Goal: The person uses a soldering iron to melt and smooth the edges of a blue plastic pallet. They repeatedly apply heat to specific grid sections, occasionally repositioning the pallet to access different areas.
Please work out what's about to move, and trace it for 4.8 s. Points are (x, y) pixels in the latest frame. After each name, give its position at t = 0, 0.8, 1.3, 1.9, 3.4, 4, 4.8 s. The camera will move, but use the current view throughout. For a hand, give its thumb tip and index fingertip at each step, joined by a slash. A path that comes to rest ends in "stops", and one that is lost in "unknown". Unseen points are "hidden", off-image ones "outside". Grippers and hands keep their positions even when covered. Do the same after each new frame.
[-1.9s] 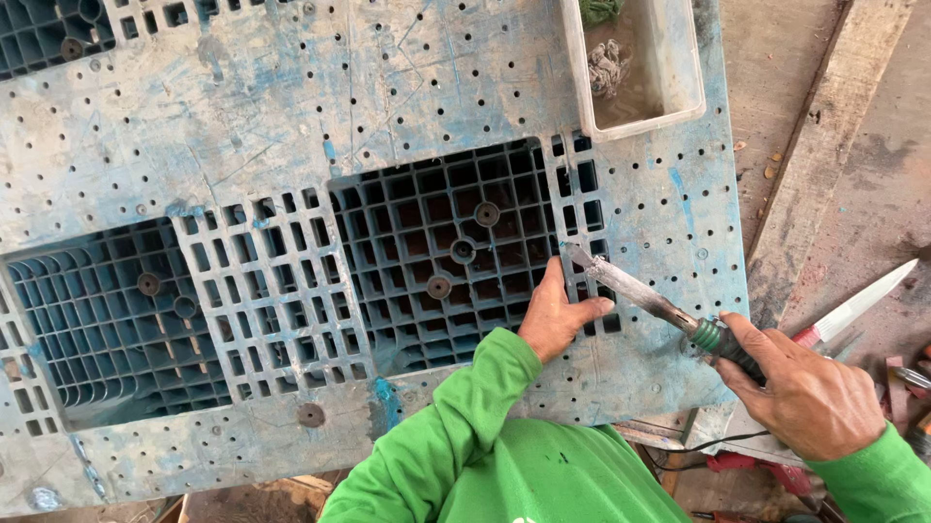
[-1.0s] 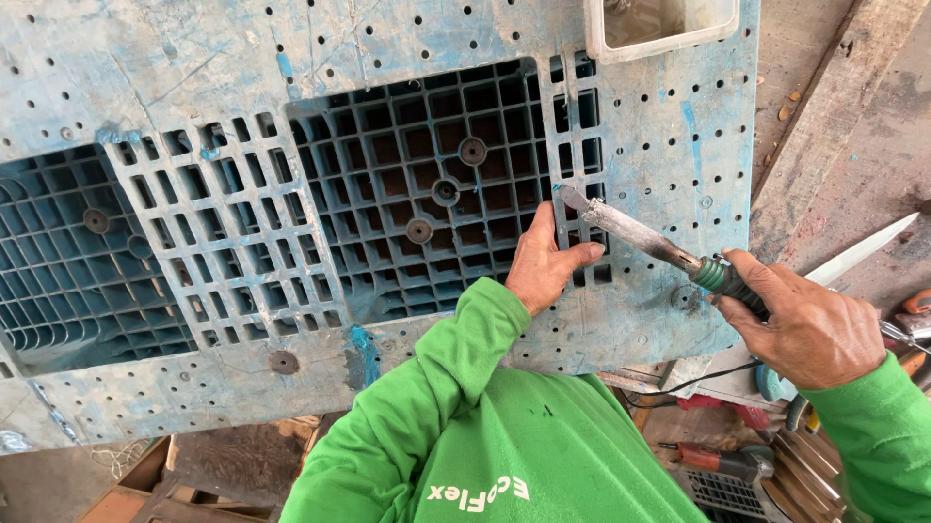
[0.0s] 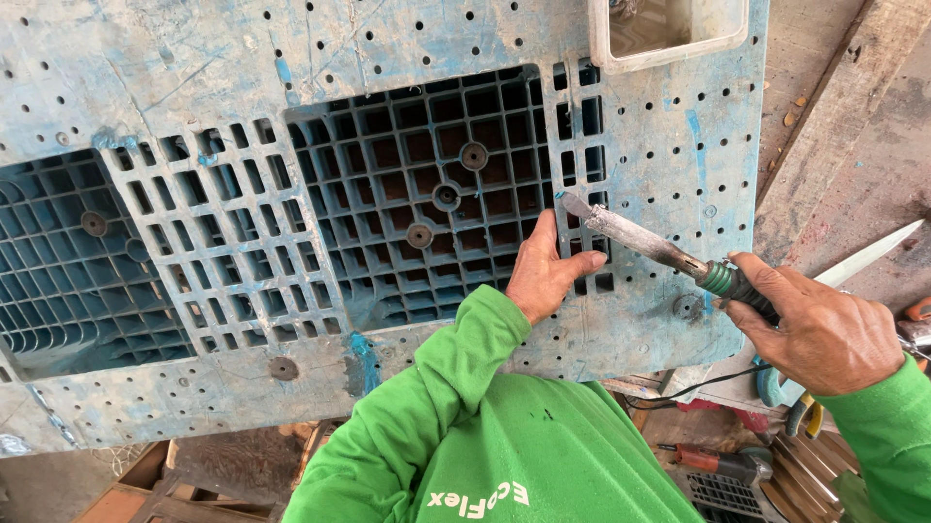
soldering iron with green handle: (684, 261) (677, 275) (670, 278) (559, 341) (499, 329) (498, 333) (486, 340)
left hand: (602, 258)/(582, 221) (586, 258)/(560, 215) (584, 258)/(561, 214) (514, 366)/(512, 373) (492, 372)/(507, 381) (492, 372)/(507, 379) (475, 370)/(494, 365)
right hand: (732, 312)/(740, 257) (725, 332)/(736, 283) (714, 338)/(723, 296) (529, 423)/(563, 385) (479, 394)/(510, 363) (480, 395)/(512, 365) (471, 398)/(468, 375)

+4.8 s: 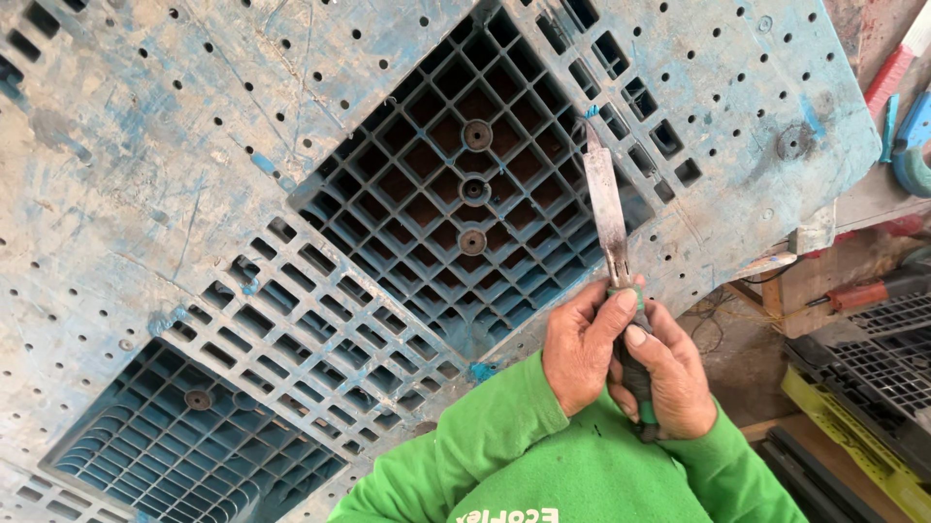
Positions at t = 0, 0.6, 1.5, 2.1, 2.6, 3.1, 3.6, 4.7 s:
soldering iron with green handle: (617, 261) (620, 264) (746, 218) (778, 135) (762, 129) (764, 140) (755, 128) (755, 131)
left hand: (628, 297)/(642, 282) (633, 295)/(638, 284) (610, 227)/(586, 194) outside outside outside outside (555, 1)/outside
right hand: (635, 329)/(615, 308) (639, 322)/(615, 312) (729, 291)/(753, 251) (844, 216)/(836, 122) (851, 200)/(822, 115) (855, 212)/(825, 122) (849, 202)/(820, 114) (846, 202)/(810, 115)

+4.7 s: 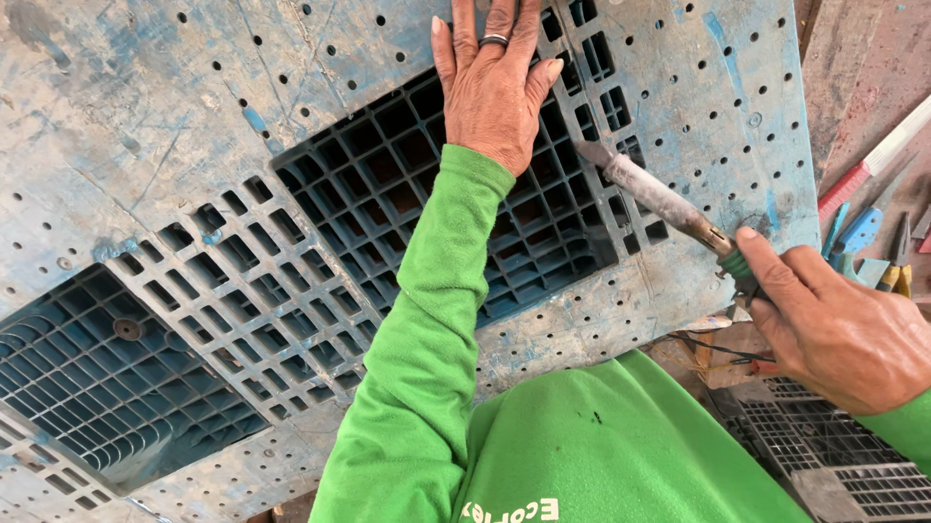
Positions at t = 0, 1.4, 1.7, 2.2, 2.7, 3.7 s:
soldering iron with green handle: (704, 232) (707, 239) (705, 236) (702, 269) (731, 224) (859, 210)
left hand: (559, 59)/outside (561, 57)/outside (563, 53)/outside (561, 52)/outside (562, 67)/outside outside/(670, 497)
right hand: (762, 317)/(751, 233) (752, 327)/(754, 244) (743, 322)/(747, 235) (760, 324)/(736, 286) (796, 265)/(767, 255) (772, 277)/(786, 239)

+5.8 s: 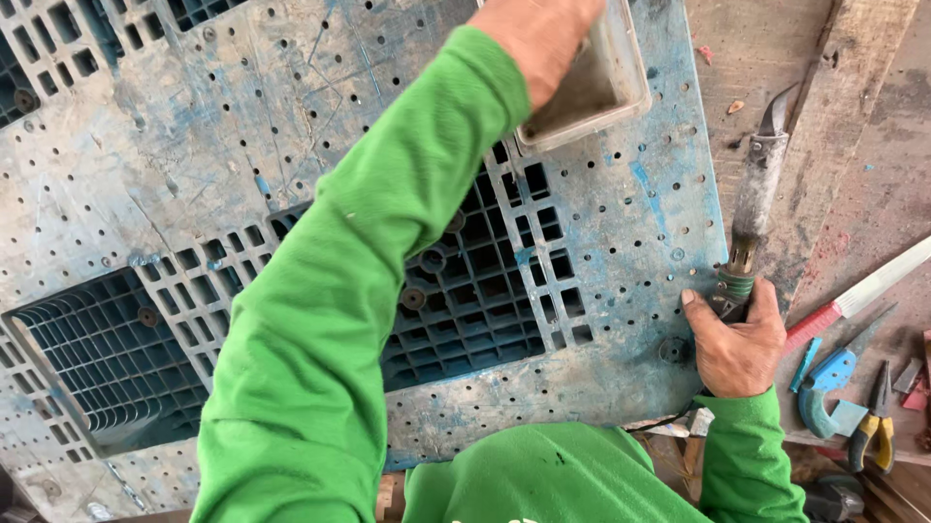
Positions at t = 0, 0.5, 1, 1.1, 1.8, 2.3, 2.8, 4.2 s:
soldering iron with green handle: (749, 225) (735, 225) (739, 220) (736, 219) (724, 220) (730, 221) hidden (349, 405)
small grey rag: hidden hidden hidden (473, 174) (513, 247) (490, 181) hidden hidden
right hand: (689, 296)/(714, 285) (680, 291)/(706, 283) (682, 292)/(709, 279) (680, 293)/(707, 279) (675, 289)/(700, 275) (682, 290)/(708, 287) (640, 330)/(661, 312) (342, 464)/(350, 432)

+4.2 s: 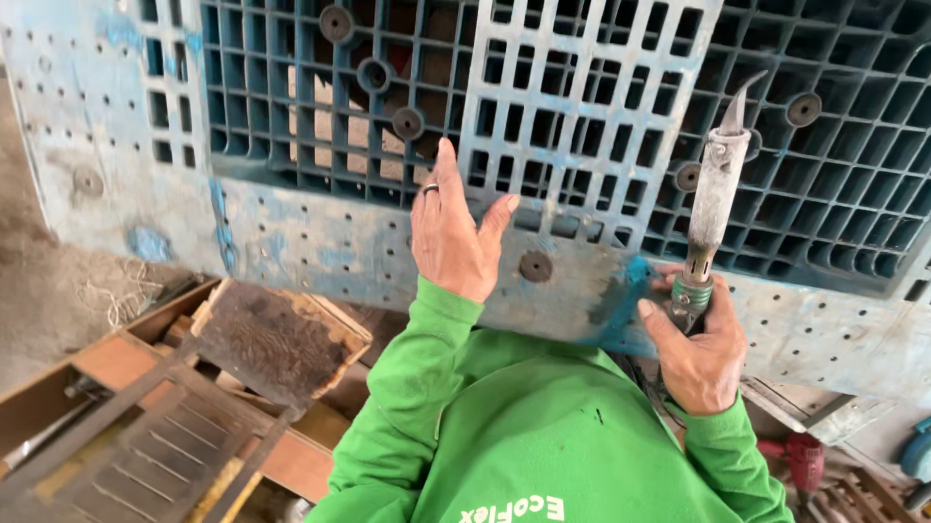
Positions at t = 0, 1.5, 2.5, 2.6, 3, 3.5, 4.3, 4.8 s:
soldering iron with green handle: (703, 247) (671, 287) (668, 268) (668, 266) (670, 262) (669, 255) (670, 260) (680, 252)
left hand: (514, 198)/(447, 144) (522, 149)/(528, 154) (509, 110)/(519, 129) (510, 112)/(519, 131) (511, 109)/(521, 130) (531, 189)/(513, 145) (540, 194)/(546, 171) (540, 194)/(545, 171)
right hand: (647, 305)/(672, 277) (663, 359)/(688, 326) (694, 323)/(713, 278) (695, 322)/(716, 278) (699, 318)/(725, 262) (702, 311)/(728, 254) (697, 317)/(718, 271) (708, 298)/(736, 253)

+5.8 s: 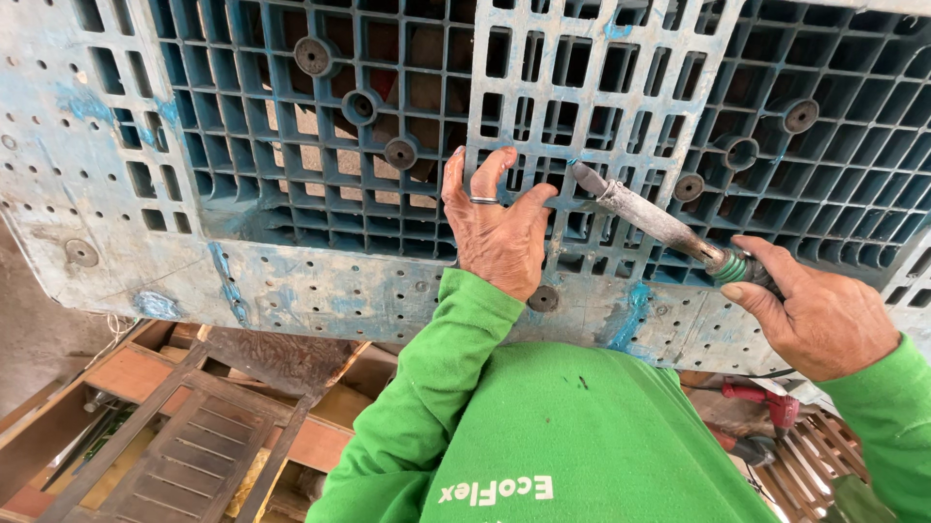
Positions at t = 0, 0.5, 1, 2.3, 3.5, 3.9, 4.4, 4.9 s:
soldering iron with green handle: (692, 244) (691, 247) (667, 283) (700, 287) (672, 269) stops
left hand: (544, 215)/(550, 196) (544, 214)/(550, 197) (523, 203)/(482, 144) (505, 163)/(497, 154) (475, 129)/(493, 163) stops
right hand: (725, 291)/(743, 241) (726, 298)/(740, 253) (694, 340)/(697, 321) (676, 353)/(693, 317) (703, 361)/(720, 275) (696, 363)/(720, 274) (708, 358)/(724, 268) (706, 358)/(724, 269)

